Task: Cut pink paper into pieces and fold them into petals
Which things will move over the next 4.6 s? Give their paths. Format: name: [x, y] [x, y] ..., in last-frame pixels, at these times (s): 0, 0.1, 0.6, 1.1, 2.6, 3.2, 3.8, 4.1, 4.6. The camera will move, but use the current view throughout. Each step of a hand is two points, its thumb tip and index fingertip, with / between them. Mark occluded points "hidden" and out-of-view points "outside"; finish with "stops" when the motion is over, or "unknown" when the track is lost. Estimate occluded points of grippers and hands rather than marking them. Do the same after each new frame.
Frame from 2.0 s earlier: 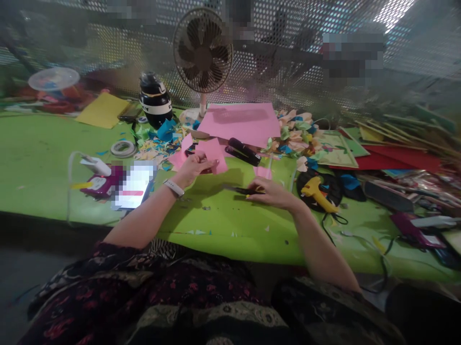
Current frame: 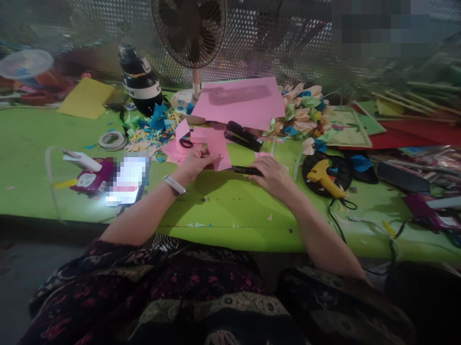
yellow and black utility knife: [246, 171] [247, 171] [235, 185] [230, 190] stops
pink paper piece: [220, 154] [221, 155] [219, 154] [229, 176] [219, 162] [220, 163] [232, 165] [235, 167] [235, 168]
left hand: [226, 157]/[219, 156] [226, 157]/[220, 157] [224, 156]/[218, 155] [237, 178]/[224, 178] [229, 166]/[223, 163] [231, 160]/[226, 164] [233, 158]/[230, 160] [236, 160]/[235, 165] [239, 167]/[235, 169]
right hand: [247, 174]/[244, 171] [246, 174]/[244, 172] [237, 191]/[233, 186] [239, 163]/[248, 169] [271, 163]/[275, 170] [255, 160]/[253, 153] [235, 175]/[232, 176] [241, 166]/[243, 169] [241, 165]/[245, 168]

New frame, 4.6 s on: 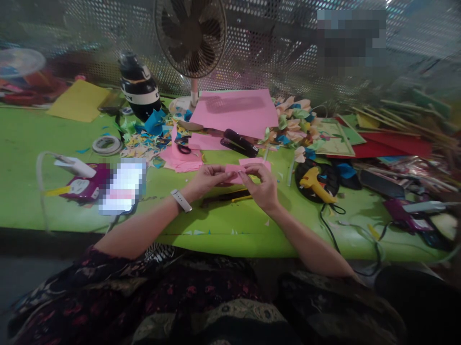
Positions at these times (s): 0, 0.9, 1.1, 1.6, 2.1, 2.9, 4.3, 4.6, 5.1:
yellow and black utility knife: [229, 196] [229, 196] [229, 196] [229, 196] [229, 196] [229, 196] [235, 195] [240, 190] [248, 167]
pink paper piece: [234, 174] [234, 174] [235, 175] [236, 178] [231, 172] [236, 169] [213, 157] stops
left hand: [238, 174]/[234, 176] [239, 172]/[234, 177] [239, 174]/[234, 178] [240, 188]/[234, 189] [234, 182]/[233, 184] [228, 181]/[227, 181] [218, 153]/[212, 159] stops
right hand: [240, 172]/[243, 175] [242, 170]/[247, 167] [240, 172]/[241, 174] [240, 171]/[243, 175] [233, 180]/[240, 185] [239, 177]/[243, 182] [233, 202]/[231, 195] [237, 196]/[235, 191] [251, 172]/[247, 162]

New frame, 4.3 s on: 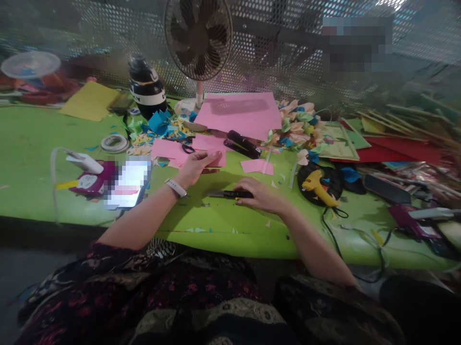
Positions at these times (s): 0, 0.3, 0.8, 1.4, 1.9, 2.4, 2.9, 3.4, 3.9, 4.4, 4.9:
yellow and black utility knife: [236, 195] [242, 190] [251, 167] [244, 173] [243, 175] [242, 176] [241, 176] [241, 176] [241, 178] [235, 191] [233, 194]
pink paper piece: [216, 157] [214, 155] [215, 155] [222, 163] [222, 163] [222, 168] [222, 167] [222, 167] [222, 166] [220, 164] [234, 176]
left hand: [221, 153]/[215, 159] [221, 152]/[216, 157] [221, 152]/[216, 158] [229, 169]/[226, 162] [228, 168]/[226, 165] [228, 160]/[226, 165] [229, 157]/[222, 167] [227, 157]/[224, 165] [227, 157]/[225, 165] [225, 154]/[219, 164] [239, 172]/[237, 175]
right hand: [235, 202]/[233, 195] [238, 196]/[237, 191] [254, 173]/[250, 162] [247, 178]/[243, 169] [246, 180]/[241, 171] [246, 181]/[240, 169] [245, 181]/[239, 169] [244, 182]/[238, 170] [243, 184]/[236, 173] [236, 196]/[227, 186] [235, 179]/[238, 184]

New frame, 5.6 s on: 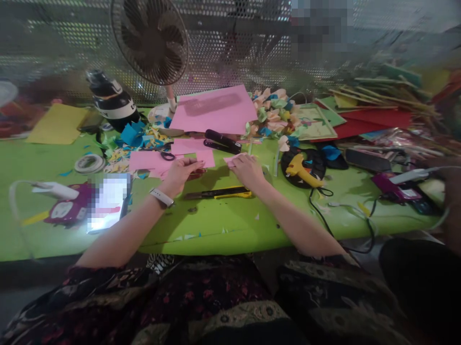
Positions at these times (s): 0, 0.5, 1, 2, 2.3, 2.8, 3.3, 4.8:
pink paper piece: [205, 159] [220, 160] [241, 161] [246, 163] [245, 164] [242, 160] stops
pink paper piece: [233, 161] [244, 157] [249, 152] [250, 150] [249, 151] [232, 157] [217, 166] [224, 173]
left hand: [206, 163]/[201, 163] [222, 162]/[218, 163] [241, 164]/[238, 162] [247, 163]/[247, 163] [244, 162]/[245, 163] [227, 142]/[231, 157] [219, 162]/[215, 163] [231, 176]/[230, 173]
right hand: [232, 164]/[230, 165] [248, 153]/[245, 156] [254, 152]/[253, 154] [251, 150]/[253, 153] [249, 150]/[253, 153] [235, 160]/[235, 161] [221, 177]/[219, 177] [226, 164]/[230, 170]

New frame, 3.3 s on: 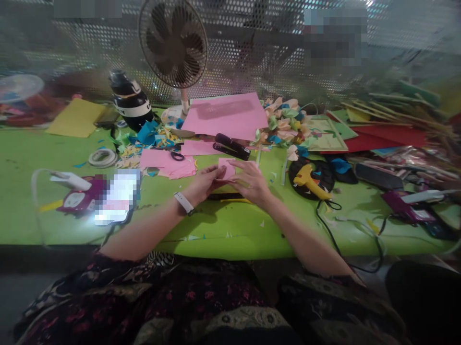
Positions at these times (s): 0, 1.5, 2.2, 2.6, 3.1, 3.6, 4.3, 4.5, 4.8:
pink paper piece: [226, 170] [233, 178] [233, 178] [233, 177] [232, 172] [229, 171] [233, 167] [228, 172] [219, 159]
left hand: [228, 166]/[224, 167] [240, 181]/[238, 178] [239, 181]/[237, 179] [239, 180]/[237, 178] [238, 183]/[236, 184] [237, 182]/[233, 182] [227, 168]/[225, 173] [232, 172]/[225, 176] [223, 161]/[213, 166]
right hand: [229, 181]/[226, 181] [236, 168]/[238, 175] [237, 169]/[238, 176] [237, 169]/[240, 178] [231, 179]/[240, 183] [232, 178]/[239, 182] [238, 174]/[243, 180] [230, 179]/[236, 184] [235, 177]/[238, 181]

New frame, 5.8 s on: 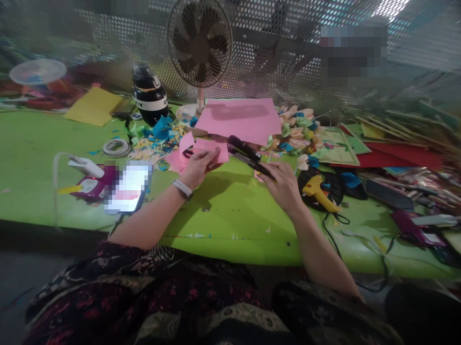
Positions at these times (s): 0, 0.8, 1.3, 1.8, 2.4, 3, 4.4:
yellow and black utility knife: [258, 168] [252, 170] [249, 172] [248, 172] [246, 175] [236, 191] [242, 201]
pink paper piece: [220, 152] [223, 158] [227, 161] [226, 162] [228, 164] [220, 157] [263, 172]
left hand: [222, 148]/[212, 159] [228, 153]/[216, 162] [230, 156]/[219, 165] [229, 155]/[219, 164] [232, 158]/[225, 165] [225, 150]/[216, 159] [264, 169]/[260, 168]
right hand: [259, 174]/[256, 163] [257, 176]/[250, 165] [255, 177]/[247, 167] [254, 177]/[247, 168] [252, 179]/[244, 171] [240, 194]/[232, 188] [269, 177]/[269, 180]

